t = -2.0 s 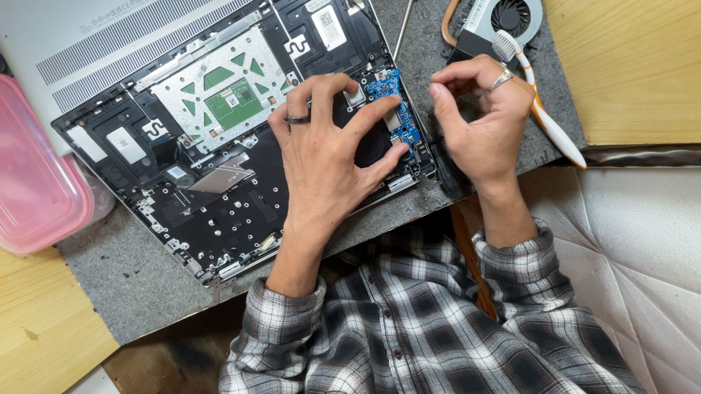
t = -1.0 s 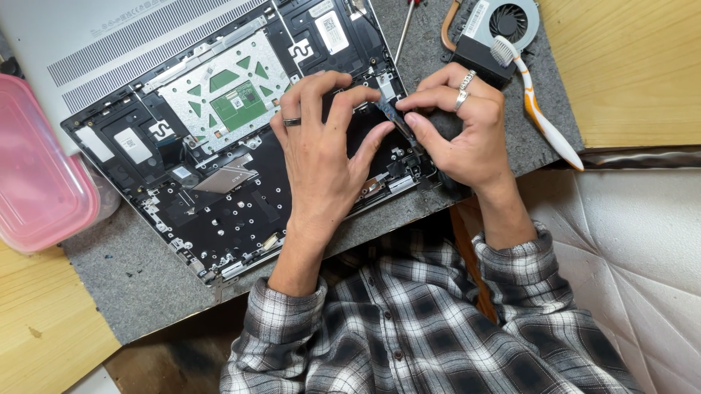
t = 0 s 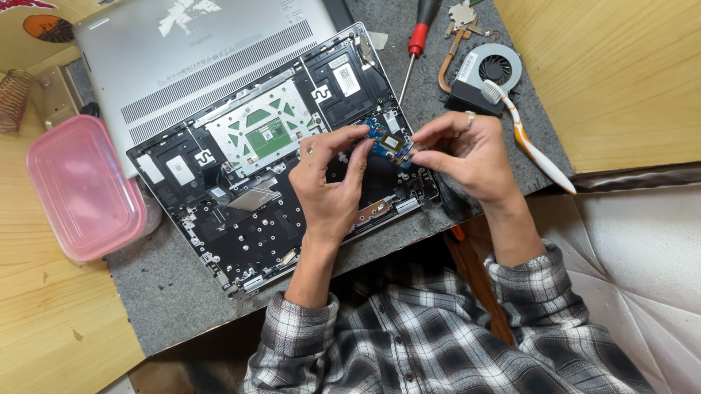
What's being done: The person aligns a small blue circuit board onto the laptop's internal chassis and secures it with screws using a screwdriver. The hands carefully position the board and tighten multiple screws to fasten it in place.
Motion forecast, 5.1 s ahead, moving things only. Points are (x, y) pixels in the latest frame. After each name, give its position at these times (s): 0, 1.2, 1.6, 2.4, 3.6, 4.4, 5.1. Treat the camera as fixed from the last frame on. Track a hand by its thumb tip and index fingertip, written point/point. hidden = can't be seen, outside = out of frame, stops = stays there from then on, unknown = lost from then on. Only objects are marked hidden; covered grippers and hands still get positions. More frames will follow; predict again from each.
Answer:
small blue circuit board: (390, 142) (403, 149) (406, 151) (409, 152) (409, 164) stops
left hand: (370, 142)/(364, 127) (369, 136)/(372, 116) (386, 152)/(380, 127) (417, 190)/(396, 133) (410, 180)/(403, 149) stops
right hand: (411, 159)/(414, 137) (420, 188)/(420, 153) (419, 186)/(421, 152) (446, 164)/(447, 157) (422, 185)/(425, 178) (421, 183)/(424, 180) (423, 183)/(432, 173)

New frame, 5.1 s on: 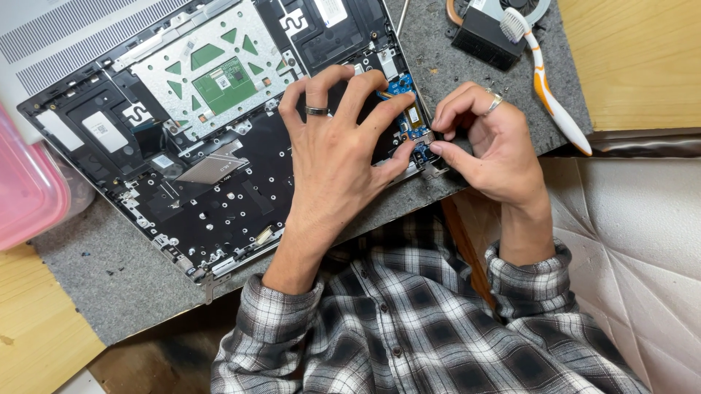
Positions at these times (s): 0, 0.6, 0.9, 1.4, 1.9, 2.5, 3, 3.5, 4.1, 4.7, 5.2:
left hand: (412, 131)/(405, 100) (411, 132)/(397, 119) (409, 134)/(401, 115) (414, 137)/(402, 96) (407, 148)/(399, 108) (395, 151)/(399, 102) (399, 152)/(396, 104) (399, 148)/(399, 103) (399, 143)/(397, 100) (409, 156)/(405, 107) (413, 154)/(409, 115)
right hand: (428, 140)/(440, 128) (430, 130)/(439, 123) (423, 132)/(430, 126) (426, 127)/(428, 106) (419, 120)/(412, 113) (423, 95)/(408, 80) (421, 110)/(408, 85) (423, 107)/(410, 74) (423, 122)/(408, 76) (426, 146)/(409, 86) (435, 148)/(419, 105)

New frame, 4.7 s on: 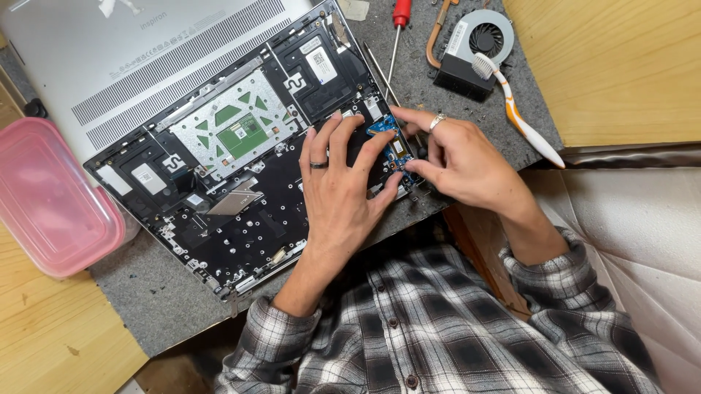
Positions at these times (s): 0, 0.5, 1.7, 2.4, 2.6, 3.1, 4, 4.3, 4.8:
left hand: (397, 175)/(388, 133) (400, 173)/(393, 139) (399, 174)/(402, 140) (401, 177)/(403, 145) (401, 177)/(401, 138) (399, 176)/(399, 144) (387, 166)/(382, 118) (391, 164)/(382, 119) (393, 166)/(391, 121)
right hand: (413, 164)/(394, 112) (422, 166)/(404, 128) (464, 123)/(466, 128) (475, 118)/(462, 117) (468, 120)/(457, 121) (453, 114)/(444, 114) (444, 114)/(435, 111) (444, 112)/(435, 111) (414, 143)/(415, 127)

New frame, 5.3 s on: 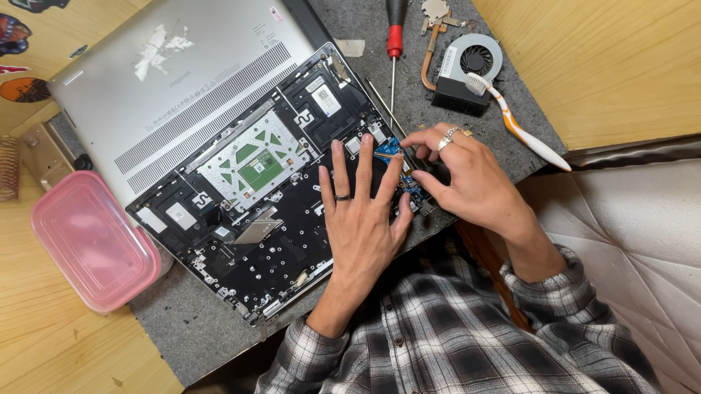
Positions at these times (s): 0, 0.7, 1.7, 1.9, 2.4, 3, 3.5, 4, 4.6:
left hand: (407, 193)/(401, 154) (406, 196)/(402, 159) (405, 192)/(406, 178) (407, 194)/(405, 181) (408, 195)/(404, 176) (412, 196)/(409, 182) (412, 195)/(407, 178) stops
right hand: (416, 172)/(405, 144) (403, 146)/(392, 141) (420, 173)/(400, 135) (418, 174)/(399, 135) (419, 177)/(410, 137) (470, 156)/(467, 149) (491, 139)/(489, 134) (523, 141)/(521, 144) (485, 138)/(473, 135)

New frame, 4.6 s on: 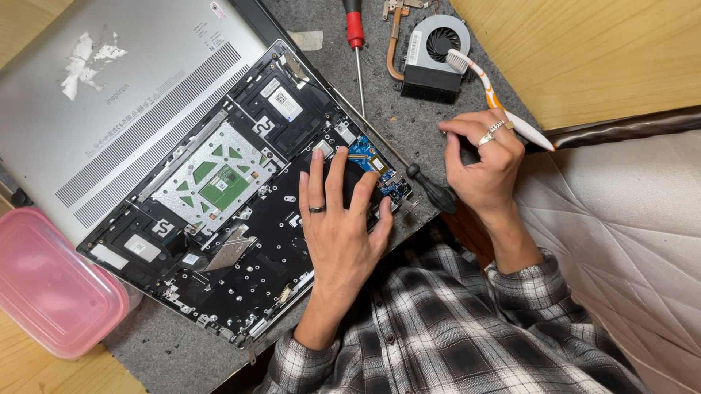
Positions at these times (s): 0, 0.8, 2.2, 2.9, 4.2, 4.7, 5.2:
right hand: (451, 128)/(438, 126) (428, 143)/(431, 145) (375, 150)/(376, 147) (377, 162)/(375, 161) (393, 182)/(393, 177) (383, 186)/(385, 182) (388, 184)/(393, 180)

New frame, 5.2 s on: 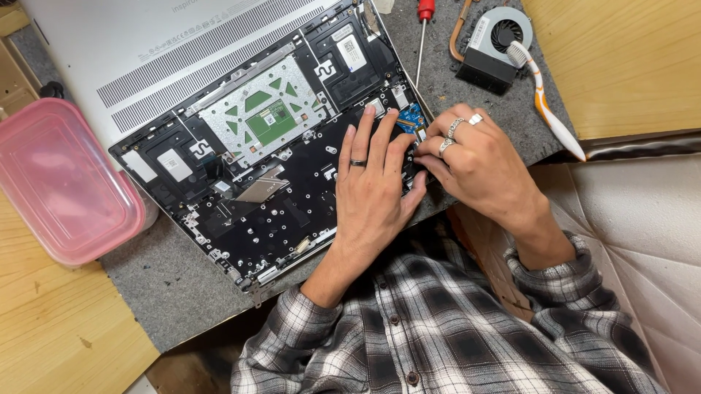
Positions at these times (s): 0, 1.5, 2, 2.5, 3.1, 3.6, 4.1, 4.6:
left hand: (421, 171)/(412, 137) (421, 174)/(411, 139) (421, 174)/(412, 145) (423, 172)/(410, 146) (425, 172)/(411, 145) (424, 171)/(410, 145) (416, 160)/(409, 150) (417, 158)/(412, 156)

